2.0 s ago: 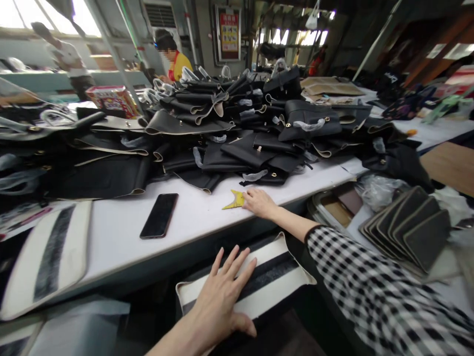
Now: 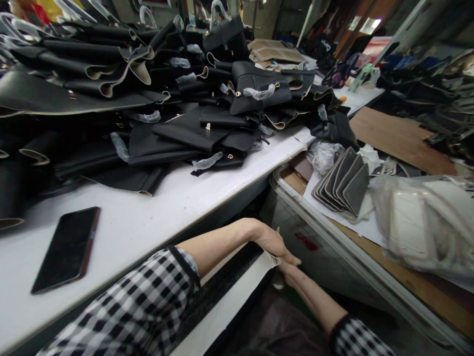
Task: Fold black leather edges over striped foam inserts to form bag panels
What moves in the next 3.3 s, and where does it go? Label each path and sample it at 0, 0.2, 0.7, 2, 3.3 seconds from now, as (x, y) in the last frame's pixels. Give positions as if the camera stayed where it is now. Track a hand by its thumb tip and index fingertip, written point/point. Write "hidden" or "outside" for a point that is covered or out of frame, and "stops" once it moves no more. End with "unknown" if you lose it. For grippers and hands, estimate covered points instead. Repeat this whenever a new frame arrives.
yellow forked scraper tool: hidden (319, 268) (295, 283) (289, 285) (275, 281)
left hand: (295, 269)/(282, 265) (277, 273)/(283, 265) (272, 265)/(283, 252) (271, 263)/(287, 250) (268, 260)/(282, 258)

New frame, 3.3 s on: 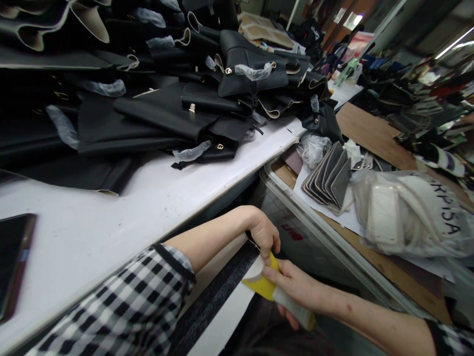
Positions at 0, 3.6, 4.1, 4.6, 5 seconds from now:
yellow forked scraper tool: (274, 287) hidden hidden (270, 224) (262, 216)
left hand: (268, 266)/(280, 260) (237, 229)/(238, 220) (238, 230)/(235, 219) (241, 233)/(239, 220) (245, 239)/(234, 212)

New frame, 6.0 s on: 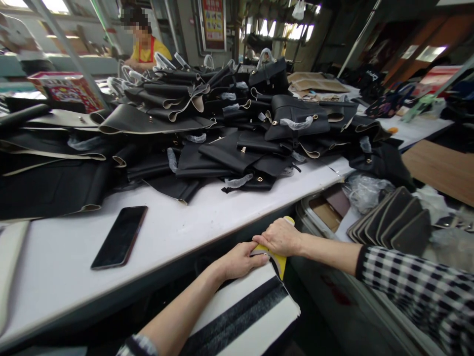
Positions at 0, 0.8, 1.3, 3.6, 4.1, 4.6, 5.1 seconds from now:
yellow forked scraper tool: (279, 248) (280, 261) (289, 260) (150, 304) (124, 325) (126, 323) (131, 321)
left hand: (269, 260)/(268, 257) (271, 265)/(261, 267) (263, 255)/(266, 252) outside/(162, 343) unknown
right hand: (255, 237)/(269, 243) (255, 249)/(265, 256) (280, 234)/(280, 261) (104, 338)/(143, 308) outside/(124, 332) outside/(126, 334) outside/(130, 332)

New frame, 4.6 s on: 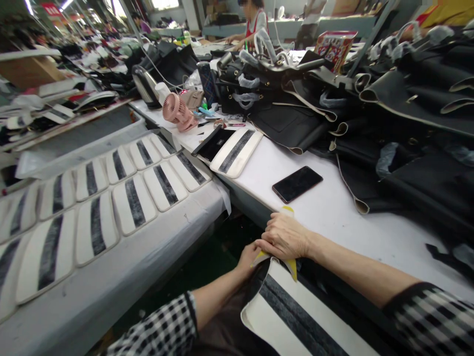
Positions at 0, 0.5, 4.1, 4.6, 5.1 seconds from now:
yellow forked scraper tool: (282, 245) (284, 248) (236, 332) (236, 333) (232, 342)
left hand: (267, 243)/(271, 253) (274, 271)/(270, 270) unknown
right hand: (256, 244)/(272, 246) (257, 242)/(273, 248) (248, 304)/(228, 299) (247, 305)/(226, 301) (243, 312)/(223, 306)

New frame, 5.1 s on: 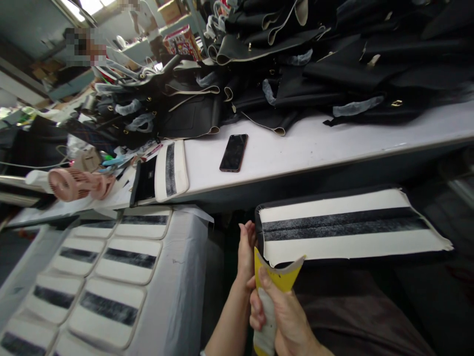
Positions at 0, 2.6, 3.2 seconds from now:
yellow forked scraper tool: (273, 297) (428, 239) (329, 134)
right hand: (261, 268)/(250, 284) (444, 230)/(387, 263) (330, 137)/(327, 129)

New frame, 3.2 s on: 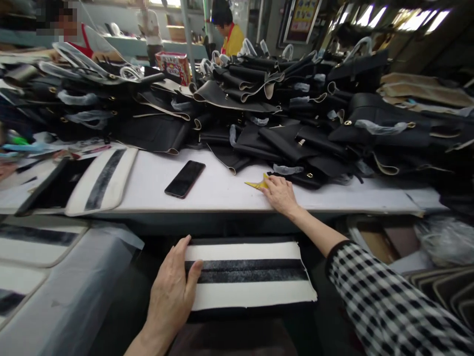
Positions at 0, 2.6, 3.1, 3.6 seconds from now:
black leather base panel with metal studs: hidden outside outside (386, 279)
right hand: (263, 189)/(264, 181) outside unknown

